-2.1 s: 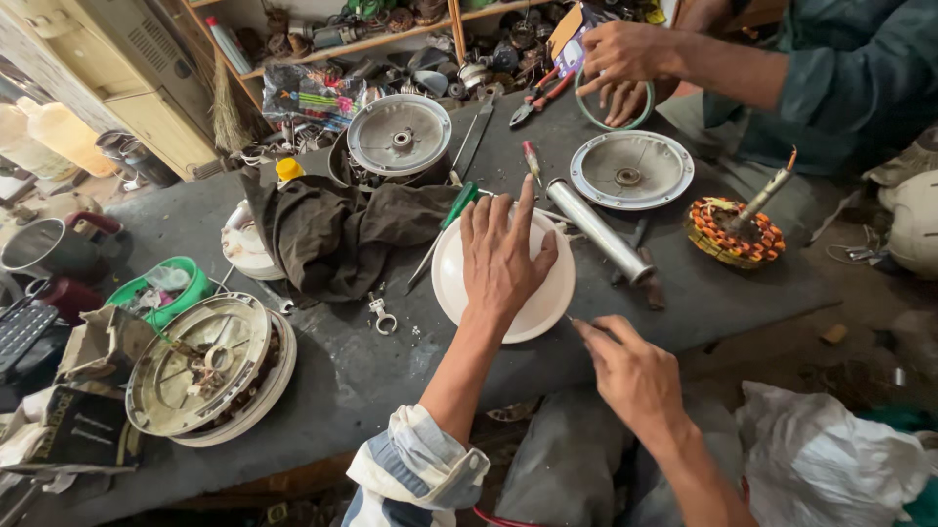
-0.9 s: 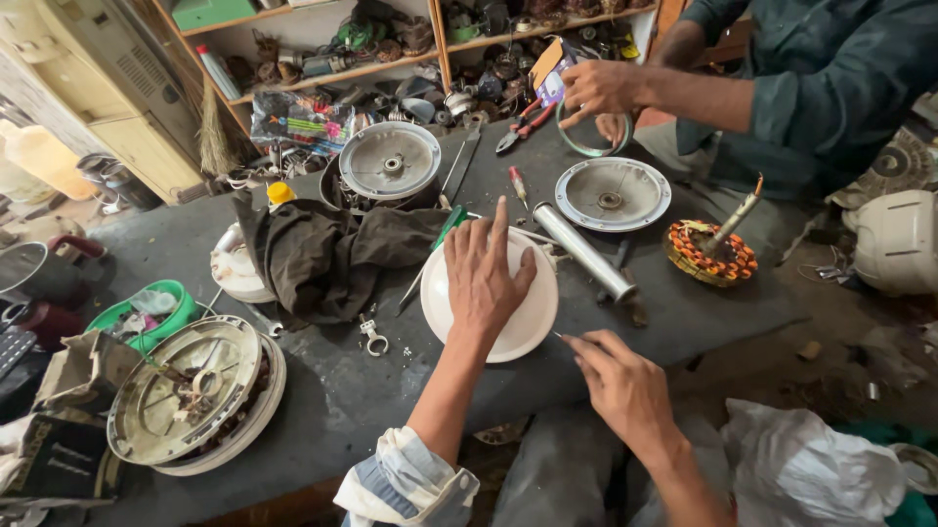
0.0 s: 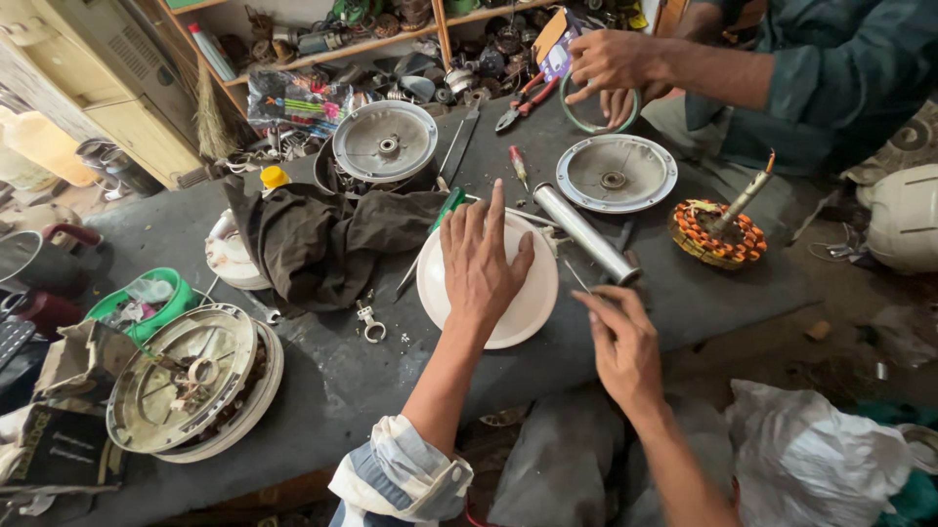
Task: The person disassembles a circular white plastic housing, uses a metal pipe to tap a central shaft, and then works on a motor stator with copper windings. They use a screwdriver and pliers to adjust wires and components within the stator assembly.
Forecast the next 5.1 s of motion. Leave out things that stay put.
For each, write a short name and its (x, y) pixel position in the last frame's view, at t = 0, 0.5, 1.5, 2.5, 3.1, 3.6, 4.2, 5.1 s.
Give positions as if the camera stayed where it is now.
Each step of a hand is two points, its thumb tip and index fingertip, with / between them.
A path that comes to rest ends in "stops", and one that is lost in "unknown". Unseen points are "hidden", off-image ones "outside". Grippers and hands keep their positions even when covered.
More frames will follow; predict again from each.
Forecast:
white round fan motor housing with shaft: (488, 280) (496, 275) (510, 286) (496, 351) (520, 299) (524, 279) (512, 284) (512, 284)
green-handled screwdriver: (438, 225) (438, 225) (438, 225) (438, 225) (438, 225) (438, 225) (443, 220) (390, 282)
yellow-handled screwdriver: (591, 294) (585, 298) (591, 311) (641, 399) (647, 337) (639, 304) (618, 310) (621, 313)
left hand: (527, 237)/(497, 182) (518, 233)/(492, 172) (531, 287)/(501, 211) (535, 382)/(453, 350) (571, 330)/(544, 238) (574, 270)/(543, 174) (426, 244)/(422, 208) (406, 304)/(410, 270)
right hand: (594, 310)/(581, 287) (558, 303)/(568, 274) (567, 311)/(577, 277) (621, 400)/(597, 373) (633, 329)/(621, 300) (639, 304)/(630, 285) (610, 325)/(600, 305) (615, 334)/(603, 312)

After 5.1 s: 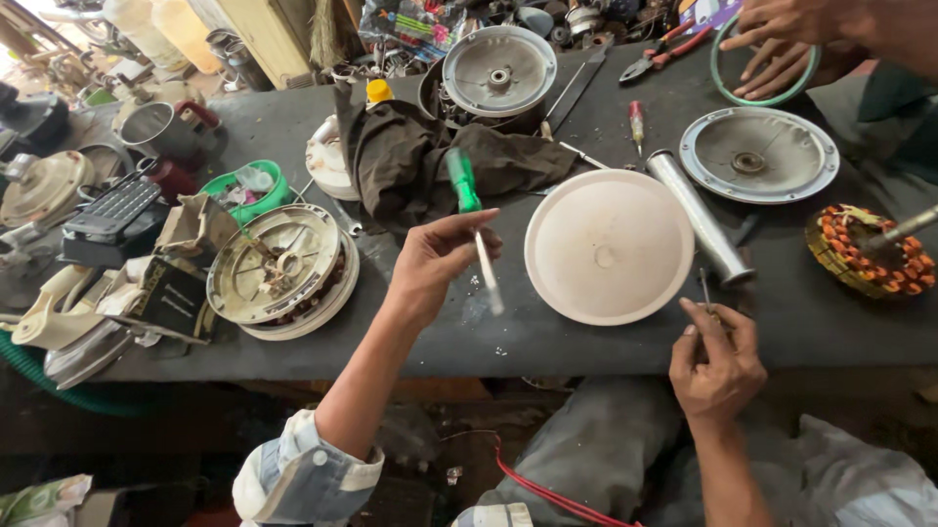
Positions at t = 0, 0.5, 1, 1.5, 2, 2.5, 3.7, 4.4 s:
green-handled screwdriver: (473, 220) (466, 223) (447, 239) (433, 260) (416, 249) (417, 249) (414, 233) (408, 231)
yellow-handled screwdriver: (709, 307) (710, 312) (710, 313) (707, 318) (718, 297) (715, 283) (706, 297) (709, 289)
left hand: (484, 245)/(495, 212) (469, 232)/(468, 220) (460, 239)/(483, 191) (455, 257)/(484, 224) (456, 246)/(481, 226) (459, 249)/(476, 231) (477, 243)/(484, 236) (473, 239)/(476, 233)
right hand: (695, 328)/(689, 302) (694, 331)/(687, 306) (695, 331)/(688, 307) (692, 333)/(685, 313) (708, 301)/(708, 270) (713, 291)/(693, 263) (708, 299)/(683, 285) (700, 291)/(687, 270)

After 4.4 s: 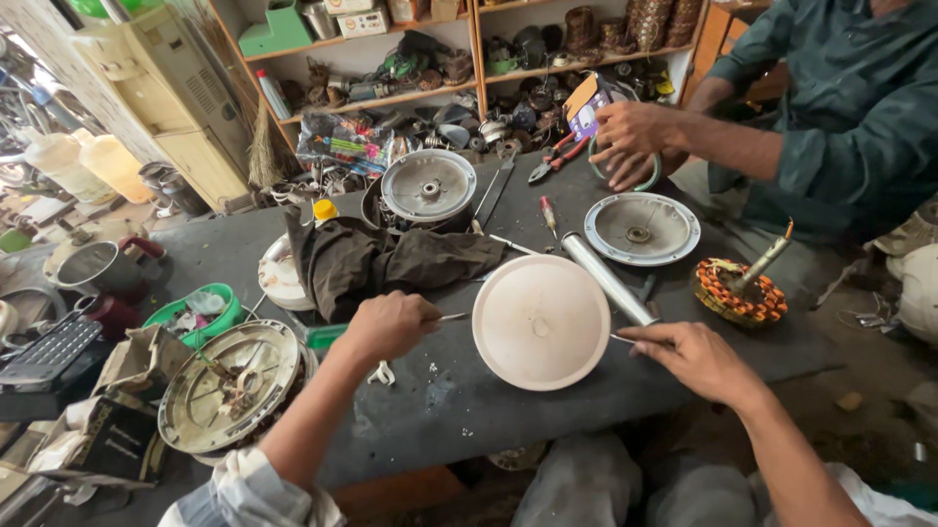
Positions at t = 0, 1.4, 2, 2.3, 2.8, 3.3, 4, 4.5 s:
white round fan motor housing with shaft: (541, 322) (541, 322) (546, 325) (541, 327) (538, 322) (526, 327) (512, 325) (509, 324)
green-handled screwdriver: (374, 328) (384, 341) (393, 336) (392, 338) (383, 335) (372, 349) (416, 285) (447, 329)
yellow-handled screwdriver: (645, 343) (646, 335) (646, 347) (639, 348) (635, 327) (608, 314) (637, 329) (645, 367)
left hand: (436, 327)/(437, 321) (440, 338)/(440, 332) (437, 343)/(439, 337) (438, 343)/(438, 337) (432, 342)/(433, 337) (430, 349)/(422, 347) (445, 268)/(435, 273) (552, 278)/(501, 235)
right hand: (638, 345)/(623, 329) (644, 338)/(619, 325) (652, 353)/(621, 337) (637, 355)/(614, 341) (637, 334)/(613, 321) (615, 319)/(605, 315) (640, 341)/(629, 314) (573, 344)/(570, 323)

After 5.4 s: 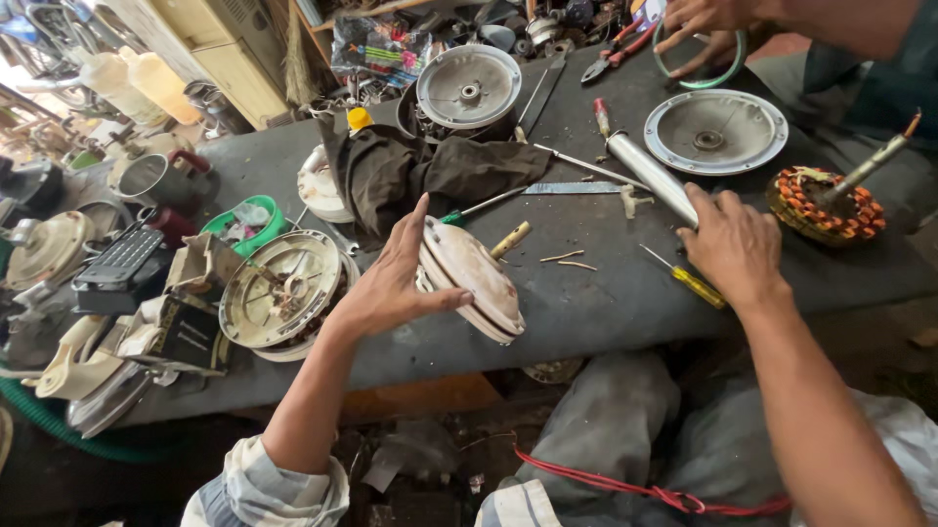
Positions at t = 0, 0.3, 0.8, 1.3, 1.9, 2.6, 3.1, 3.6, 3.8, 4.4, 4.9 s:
silver metal pipe: (660, 183) (673, 176) (563, 243) (708, 165) (738, 159) (593, 274) (590, 275) (700, 220) (621, 271) (633, 264) (601, 279)
left hand: (465, 300)/(417, 197) (460, 320)/(410, 209) (473, 316)/(425, 196) (467, 318)/(419, 198) (464, 321)/(419, 197) (470, 322)/(434, 192) (477, 317)/(443, 185) (473, 315)/(440, 187) (474, 311)/(443, 185) (462, 311)/(432, 190) (450, 315)/(420, 190)
right hand: (683, 235)/(692, 189) (716, 188)/(711, 174) (608, 299)/(596, 251) (673, 250)/(698, 196) (708, 248)/(741, 199) (631, 334)/(619, 282) (607, 347)/(610, 288) (649, 322)/(673, 254) (652, 344)/(650, 290) (659, 343)/(667, 287) (641, 337)/(629, 288)

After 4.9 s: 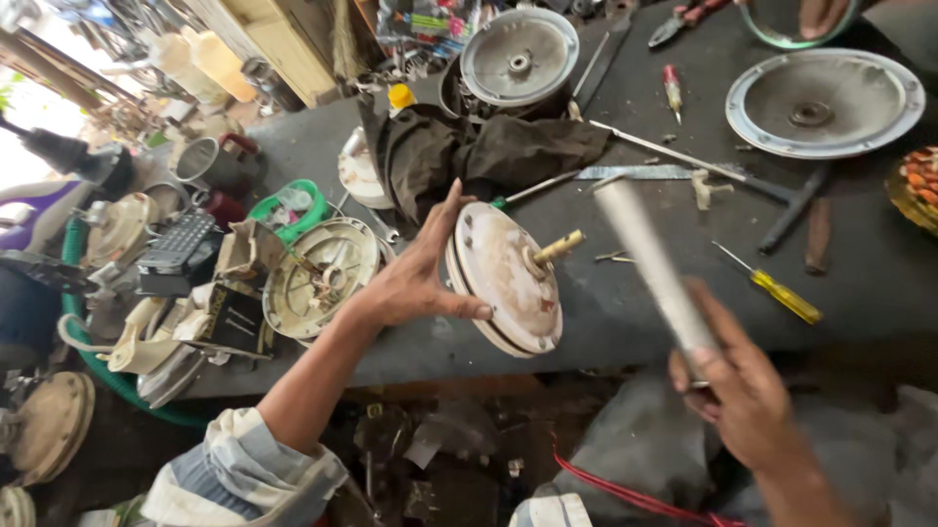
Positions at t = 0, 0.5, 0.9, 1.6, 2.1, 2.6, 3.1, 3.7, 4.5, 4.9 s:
white round fan motor housing with shaft: (504, 278) (516, 272) (520, 270) (526, 272) (519, 268) (519, 266) (513, 272) (509, 275) (529, 255) (534, 249)
silver metal pipe: (658, 281) (587, 306) (921, 219) (769, 235) (930, 238) outside (850, 226) outside (674, 260) (652, 254)
left hand: (484, 317)/(454, 176) (505, 304)/(466, 166) (512, 309)/(479, 165) (520, 314)/(491, 164) (511, 309)/(477, 159) (506, 307)/(473, 162) (495, 310)/(464, 165) (491, 307)/(460, 171) (527, 274)/(499, 142) (534, 248)/(513, 134)
right hand: (701, 347)/(689, 287) (627, 395)/(627, 318) (864, 285)/(923, 227) (734, 313)/(791, 259) (851, 290)/(891, 257) (869, 291)/(932, 232) (834, 323)/(866, 258) (851, 289)/outside (694, 319)/(699, 251) (674, 314)/(685, 246)

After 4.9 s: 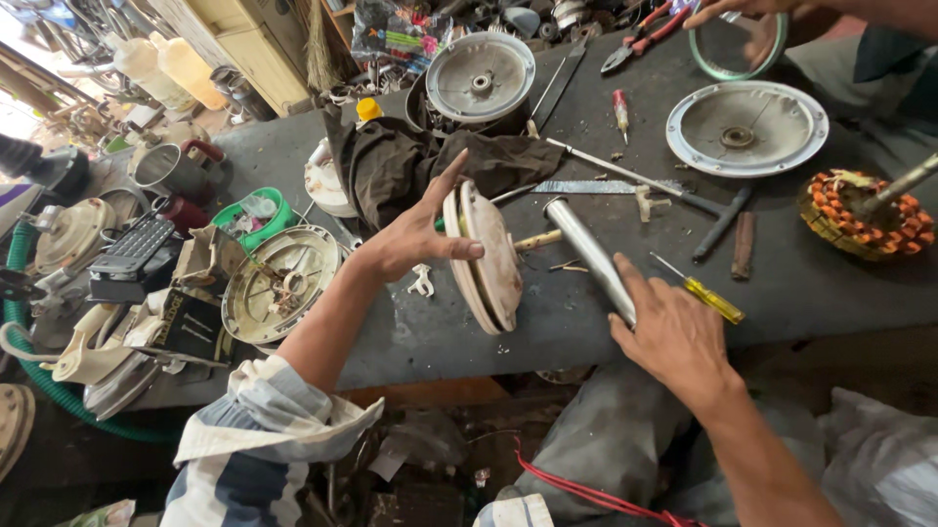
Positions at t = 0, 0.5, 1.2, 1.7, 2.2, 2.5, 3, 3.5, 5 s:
white round fan motor housing with shaft: (484, 258) (486, 260) (478, 275) (481, 277) (473, 276) (474, 276) (467, 270) stops
silver metal pipe: (595, 263) (597, 263) (635, 253) (601, 280) (720, 236) (602, 297) (584, 302) (657, 257) (630, 269)
left hand: (481, 255)/(464, 151) (461, 200)/(473, 151) (457, 203)/(463, 170) (456, 205)/(464, 164) (437, 205)/(443, 167) (439, 202)/(438, 163) (432, 201)/(412, 150) (424, 206)/(401, 153) (418, 205)/(395, 160)
right hand: (615, 319)/(624, 256) (613, 310)/(629, 261) (684, 287)/(658, 265) (605, 337)/(602, 300) (710, 301)/(706, 271) (605, 349)/(609, 305) (585, 359)/(592, 310) (601, 323)/(624, 268) (637, 341)/(662, 277)

